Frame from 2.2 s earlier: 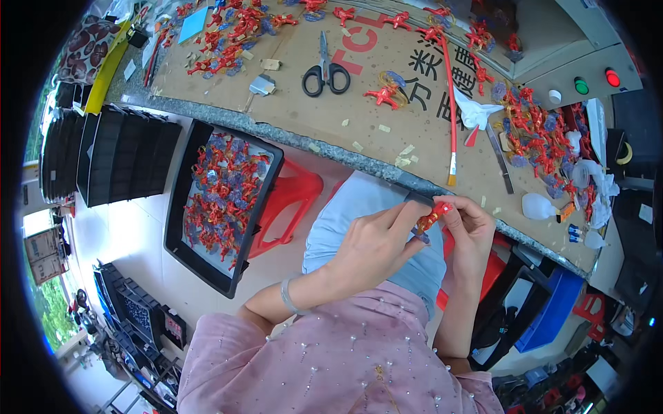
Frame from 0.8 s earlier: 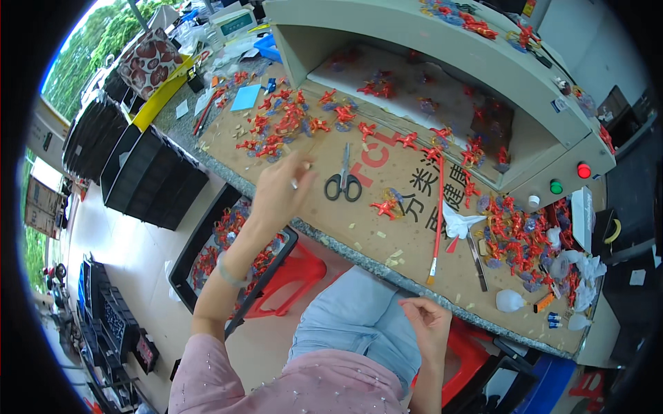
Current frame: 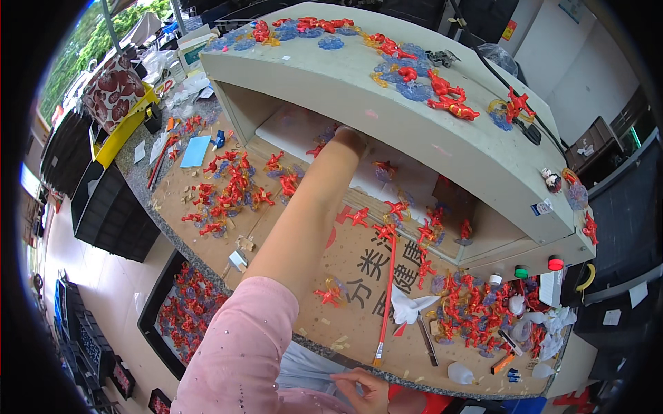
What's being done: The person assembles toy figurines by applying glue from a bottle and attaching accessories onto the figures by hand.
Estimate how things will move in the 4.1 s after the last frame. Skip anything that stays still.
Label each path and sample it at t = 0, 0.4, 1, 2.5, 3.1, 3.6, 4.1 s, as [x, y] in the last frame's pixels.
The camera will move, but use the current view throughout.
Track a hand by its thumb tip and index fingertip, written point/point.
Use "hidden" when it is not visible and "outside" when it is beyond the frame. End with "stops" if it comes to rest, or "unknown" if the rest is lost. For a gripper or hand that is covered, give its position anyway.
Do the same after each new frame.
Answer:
red figurine with gold ribbon and blue base: hidden hidden [382, 379] [377, 389] [376, 391] [375, 380] [380, 347]
white glue bottle: [460, 374] [460, 374] [460, 374] [460, 374] [460, 374] [464, 365] [434, 383]
left hand: [386, 119]/[387, 108] [369, 117]/[369, 105] [370, 390]/[379, 371] [372, 400]/[376, 383] [373, 400]/[383, 380] [368, 388]/[377, 372] [376, 351]/[384, 341]
right hand: [342, 380]/[340, 377] [352, 383]/[350, 378] [381, 389]/[395, 369] [390, 382]/[386, 385] [394, 376]/[384, 391] [459, 367]/[488, 365] [426, 384]/[446, 372]

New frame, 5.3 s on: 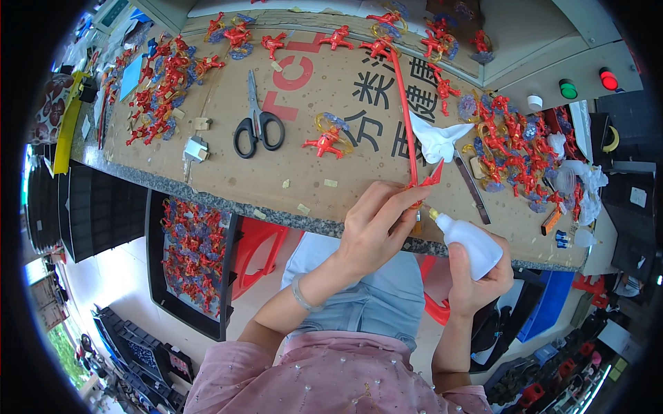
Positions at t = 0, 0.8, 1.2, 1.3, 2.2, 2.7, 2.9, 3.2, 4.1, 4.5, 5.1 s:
red figurine with gold ribbon and blue base: [418, 195] [420, 193] [421, 194] [421, 194] [411, 191] [409, 192] [409, 193] [406, 195] [403, 193] [409, 196] [419, 219]
white glue bottle: [471, 246] [472, 246] [472, 246] [471, 245] [474, 235] [475, 237] [476, 237] [477, 236] [483, 238] [521, 217] [521, 218]
left hand: [410, 207]/[423, 187] [410, 206]/[426, 184] [410, 207]/[425, 188] [411, 206]/[427, 187] [407, 206]/[410, 175] [407, 207]/[410, 176] [405, 211]/[408, 177] [401, 214]/[402, 179] [398, 214]/[397, 174] [405, 214]/[387, 171] [408, 233]/[407, 189]
right hand: [450, 244]/[473, 228] [453, 243]/[474, 230] [455, 243]/[474, 229] [451, 242]/[472, 227] [460, 234]/[472, 222] [459, 236]/[473, 222] [460, 237]/[474, 223] [470, 238]/[475, 225] [488, 246]/[485, 224] [514, 216]/[528, 203] [446, 231]/[454, 213]

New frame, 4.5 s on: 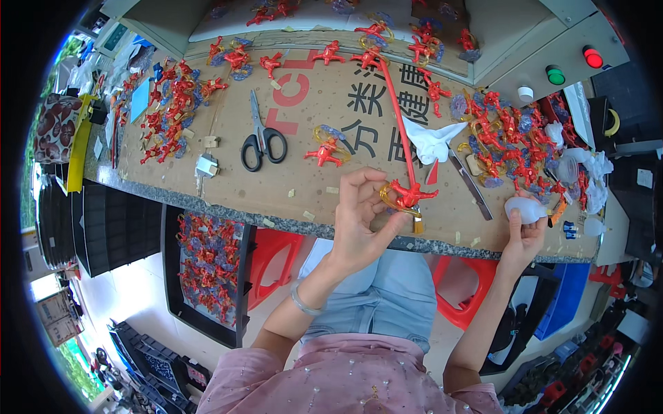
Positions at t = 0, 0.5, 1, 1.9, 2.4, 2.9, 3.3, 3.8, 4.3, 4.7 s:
red figurine with gold ribbon and blue base: [406, 197] [418, 219] [431, 212] [417, 203] [421, 206] [425, 207] [423, 206] [420, 202] [421, 210] [420, 202]
left hand: [405, 214]/[383, 175] [409, 233]/[403, 190] [419, 223]/[416, 211] [412, 212]/[410, 211] [415, 215]/[412, 211] [415, 216]/[412, 213] [413, 215]/[411, 213] [412, 214]/[407, 210] [413, 218]/[408, 213] [411, 212]/[407, 207]
right hand: [516, 210]/[530, 196] [445, 229]/[451, 210] [448, 217]/[450, 206] [433, 208]/[434, 198] [438, 213]/[440, 202] [442, 217]/[440, 204] [441, 218]/[440, 203] [438, 215]/[436, 201] [440, 221]/[437, 206] [437, 212]/[435, 196]

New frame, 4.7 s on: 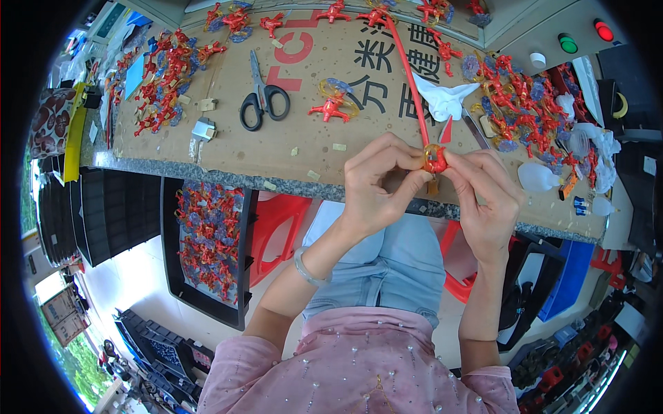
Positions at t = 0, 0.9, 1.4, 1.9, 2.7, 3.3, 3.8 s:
red figurine with gold ribbon and blue base: [434, 160] [423, 145] [423, 147] [445, 178] [441, 177] [444, 185] [445, 185]
left hand: [424, 172]/[420, 166] [416, 157]/[413, 154] [416, 158]/[413, 154] [427, 166]/[433, 180] [430, 191]/[420, 172] [433, 192]/[435, 173] [436, 187]/[437, 184]
right hand: [453, 171]/[451, 154] [442, 153]/[440, 131] [449, 155]/[442, 132] [460, 166]/[454, 154] [460, 173]/[457, 166] [463, 181]/[465, 180] [467, 181]/[467, 178]

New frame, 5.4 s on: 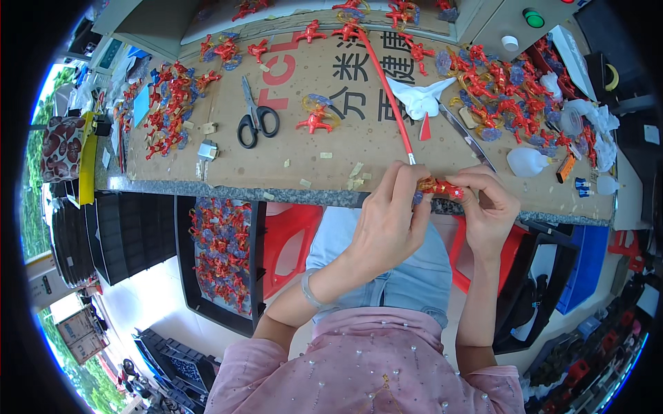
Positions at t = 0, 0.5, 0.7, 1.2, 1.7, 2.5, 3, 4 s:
red figurine with gold ribbon and blue base: [436, 188] [434, 193] [430, 200] [425, 191] [425, 189] [425, 184] [429, 184] [377, 176]
left hand: [425, 199]/[422, 175] [418, 196]/[418, 172] [421, 205]/[423, 194] [416, 199]/[409, 191] [416, 198]/[413, 193] [417, 195]/[413, 186] [419, 200]/[416, 189] [376, 188]/[370, 155]
right hand: [453, 186]/[453, 178] [455, 193]/[456, 185] [455, 198]/[450, 192] [445, 207]/[443, 174] [440, 204]/[441, 173] [442, 200]/[442, 172] [443, 194]/[444, 180] [431, 129]/[441, 130]

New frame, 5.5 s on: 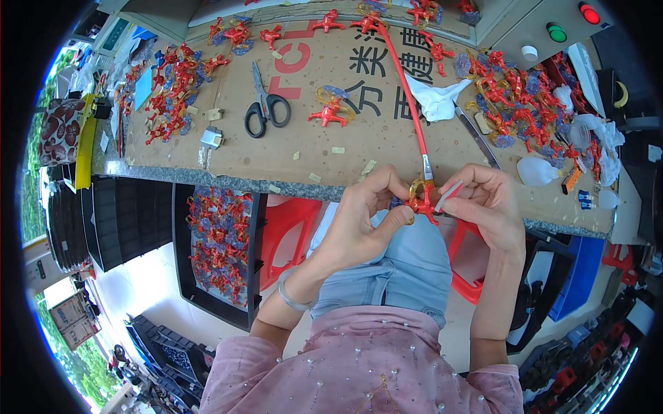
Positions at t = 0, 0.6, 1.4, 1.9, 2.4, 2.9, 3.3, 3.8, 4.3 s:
red figurine with gold ribbon and blue base: [418, 202] [417, 205] [420, 201] [418, 201] [414, 197] [399, 188] [400, 195] [404, 198] [418, 211]
small red triangular piece: [449, 195] [435, 204] [437, 203] [452, 156] [464, 141] [463, 141] stops
metal tweezers: [477, 138] [477, 138] [477, 138] [477, 138] [477, 138] [477, 138] [477, 138] [483, 129] [452, 212]
left hand: [414, 212]/[404, 202] [409, 215]/[406, 204] [410, 212]/[408, 203] [409, 207]/[410, 189] [407, 204]/[422, 179] [399, 198]/[397, 161] [408, 205]/[406, 169] [410, 211]/[413, 173] [412, 210]/[429, 185]
right hand: [448, 204]/[448, 191] [435, 209]/[439, 200] [435, 209]/[442, 199] [454, 160]/[456, 151] [484, 147]/[486, 139] [457, 144]/[461, 139] [474, 144]/[478, 139] [487, 130]/[492, 122] [445, 219]/[450, 200]

